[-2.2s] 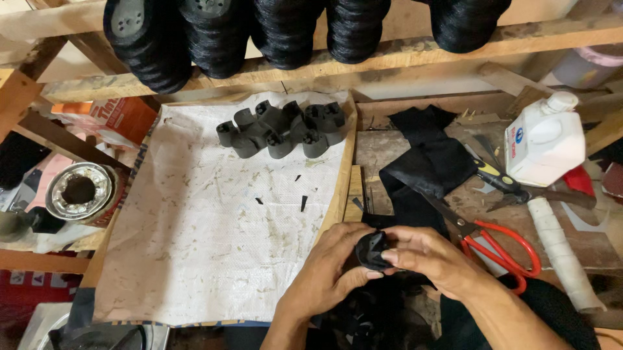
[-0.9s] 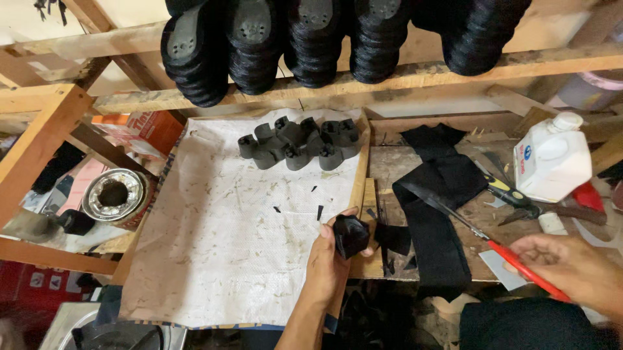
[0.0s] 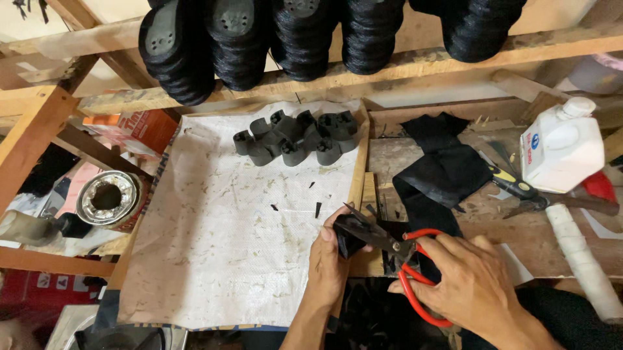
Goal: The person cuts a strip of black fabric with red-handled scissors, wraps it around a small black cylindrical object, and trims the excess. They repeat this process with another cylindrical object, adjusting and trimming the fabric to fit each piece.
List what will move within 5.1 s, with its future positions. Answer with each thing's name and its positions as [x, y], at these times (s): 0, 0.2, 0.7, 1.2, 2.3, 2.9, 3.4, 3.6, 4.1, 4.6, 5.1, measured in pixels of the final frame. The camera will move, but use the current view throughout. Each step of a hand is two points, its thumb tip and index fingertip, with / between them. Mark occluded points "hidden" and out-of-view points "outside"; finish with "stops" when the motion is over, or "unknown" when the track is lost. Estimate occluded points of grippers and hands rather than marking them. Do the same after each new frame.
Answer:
red-handled scissors: [401, 253] [402, 254] [407, 259] [414, 262] [405, 269] [410, 266] [415, 259] [409, 260] [411, 263] [419, 267] [411, 262]
black fabric-wrapped heel block: [350, 235] [351, 236] [350, 236] [341, 231] [349, 241] [354, 241] [342, 234] [345, 235] [345, 236] [342, 236] [361, 252]
left hand: [324, 229]/[353, 209] [323, 228]/[358, 214] [321, 227]/[352, 209] [361, 248]/[339, 207] [372, 261]/[351, 216] [367, 260]/[350, 217] [353, 244]/[339, 216] [360, 246]/[341, 218] [361, 246]/[344, 218] [354, 245]/[340, 217] [379, 267]/[364, 231]
right hand: [395, 287]/[416, 236] [398, 287]/[412, 244] [407, 287]/[422, 262] [407, 302]/[423, 258] [404, 314]/[421, 284] [405, 298]/[420, 273] [404, 293]/[425, 255] [404, 289]/[420, 246] [419, 292]/[428, 262] [413, 305]/[425, 268] [402, 303]/[417, 246]

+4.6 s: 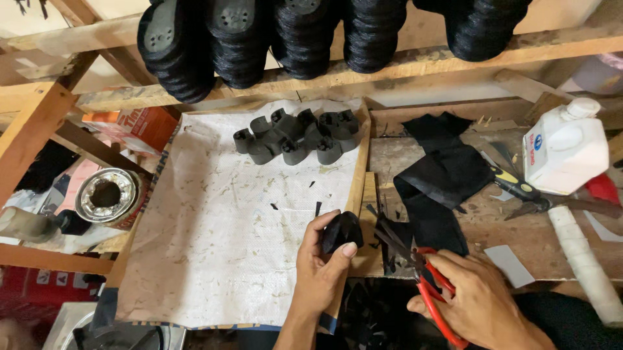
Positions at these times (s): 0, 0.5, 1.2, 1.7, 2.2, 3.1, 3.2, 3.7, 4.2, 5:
red-handled scissors: [419, 267] [410, 263] [415, 267] [415, 267] [426, 259] [468, 215] stops
black fabric-wrapped heel block: [342, 235] [361, 252] [346, 247] [357, 253] [350, 249] [376, 263] [377, 264] [384, 263] [373, 255] [382, 245]
left hand: [354, 245]/[340, 217] [379, 268]/[364, 231] [339, 247]/[350, 227] [349, 251]/[359, 239] [330, 237]/[355, 239] [364, 239]/[379, 217] [359, 235]/[375, 210] [365, 237]/[386, 221] [347, 234]/[372, 218] [387, 261]/[377, 219]
right hand: [413, 305]/[425, 269] [401, 303]/[418, 246] [407, 305]/[425, 272] [406, 307]/[420, 273] [413, 289]/[438, 263] [392, 239]/[384, 239] [384, 243]/[370, 245] [387, 251]/[375, 246] [389, 247]/[364, 237] [410, 233]/[383, 220]

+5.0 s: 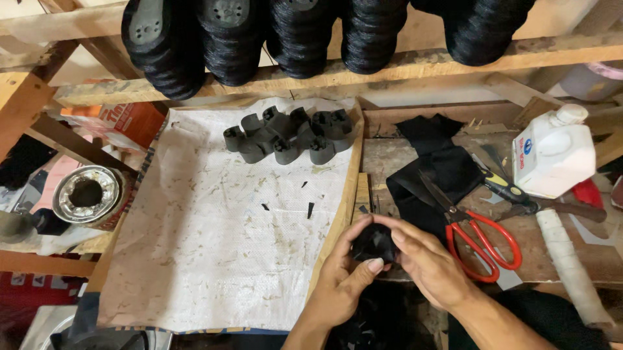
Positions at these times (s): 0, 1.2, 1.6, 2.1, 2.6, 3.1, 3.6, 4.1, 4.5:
left hand: [379, 262]/[370, 221] [379, 270]/[365, 236] [360, 254]/[364, 236] [358, 253]/[363, 238] [371, 252]/[365, 244] [363, 257]/[352, 214] [397, 273]/[368, 224] [384, 265]/[369, 222] [355, 249]/[369, 224]
right hand: [402, 235]/[375, 221] [390, 241]/[367, 231] [383, 242]/[371, 230] [379, 245]/[368, 232] [381, 240]/[366, 232] [374, 261]/[379, 220] [394, 240]/[376, 248] [386, 242]/[369, 240] [381, 245]/[366, 238]

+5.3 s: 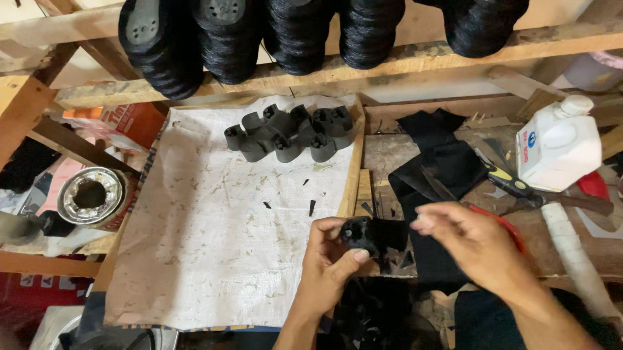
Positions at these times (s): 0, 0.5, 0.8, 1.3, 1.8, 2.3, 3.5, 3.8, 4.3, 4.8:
red-handled scissors: [461, 212] [463, 213] [480, 216] [416, 240] [412, 258] [409, 257] [406, 257] [409, 257] [408, 258] [407, 262]
black fabric-wrapped heel block: [358, 236] [349, 230] [335, 231] [341, 221] [340, 233] [342, 234] [341, 231] [341, 230] [333, 233] [333, 238]
left hand: [365, 251]/[349, 221] [324, 222]/[352, 208] [310, 218]/[337, 215] [318, 203]/[346, 207] [317, 216]/[342, 218] [319, 218]/[345, 222] [320, 217]/[344, 217] [328, 228]/[345, 217] [299, 217]/[337, 217] [299, 218]/[338, 225]
right hand: [422, 223]/[418, 213] [487, 252]/[496, 225] [523, 254]/[503, 221] [411, 273]/[427, 233] [426, 294]/[426, 287] [420, 289]/[428, 258] [416, 285]/[425, 248] [420, 289]/[426, 254] [418, 287]/[426, 250] [417, 293]/[429, 253]

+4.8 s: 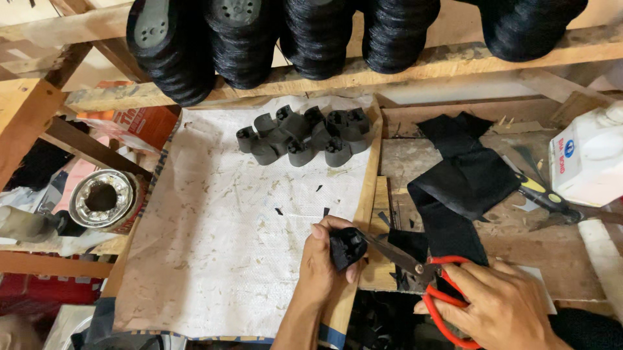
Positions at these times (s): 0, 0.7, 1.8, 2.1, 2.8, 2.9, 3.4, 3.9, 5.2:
red-handled scissors: [425, 275] [423, 275] [491, 206] [505, 214] stops
black fabric-wrapped heel block: [347, 247] [342, 250] [360, 239] [375, 254] [387, 267] [386, 268] [385, 262] [403, 246] [409, 251]
left hand: [312, 225]/[352, 233] [308, 221]/[353, 238] [343, 224]/[366, 218] [363, 248]/[366, 213] [379, 256]/[390, 238] [380, 259]/[390, 240] [400, 284]/[392, 224] [402, 286]/[388, 217] [405, 272]/[395, 223]
right hand: [434, 307]/[448, 265] [424, 310]/[438, 263] [494, 231]/[512, 216] [400, 287]/[410, 235] [384, 282]/[384, 239] [385, 282]/[384, 239] [385, 271]/[388, 231] [402, 253]/[404, 224] [417, 234]/[408, 220]

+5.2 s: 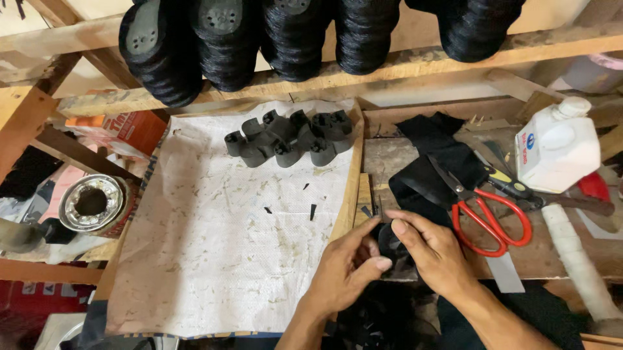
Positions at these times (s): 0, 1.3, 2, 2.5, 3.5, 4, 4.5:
long black fabric strip: [430, 181] [430, 181] [430, 181] [433, 192] [407, 204] [395, 198] [392, 195]
left hand: [388, 262]/[378, 218] [333, 189]/[327, 183] [344, 191]/[339, 184] [370, 199]/[361, 180] [356, 183]/[364, 187] [353, 188]/[355, 186] [352, 187]/[355, 186]
right hand: [400, 227]/[392, 215] outside [432, 206]/[438, 183] [449, 164]/[452, 144] [469, 185]/[477, 166] [404, 188]/[397, 165] [433, 167]/[430, 128]

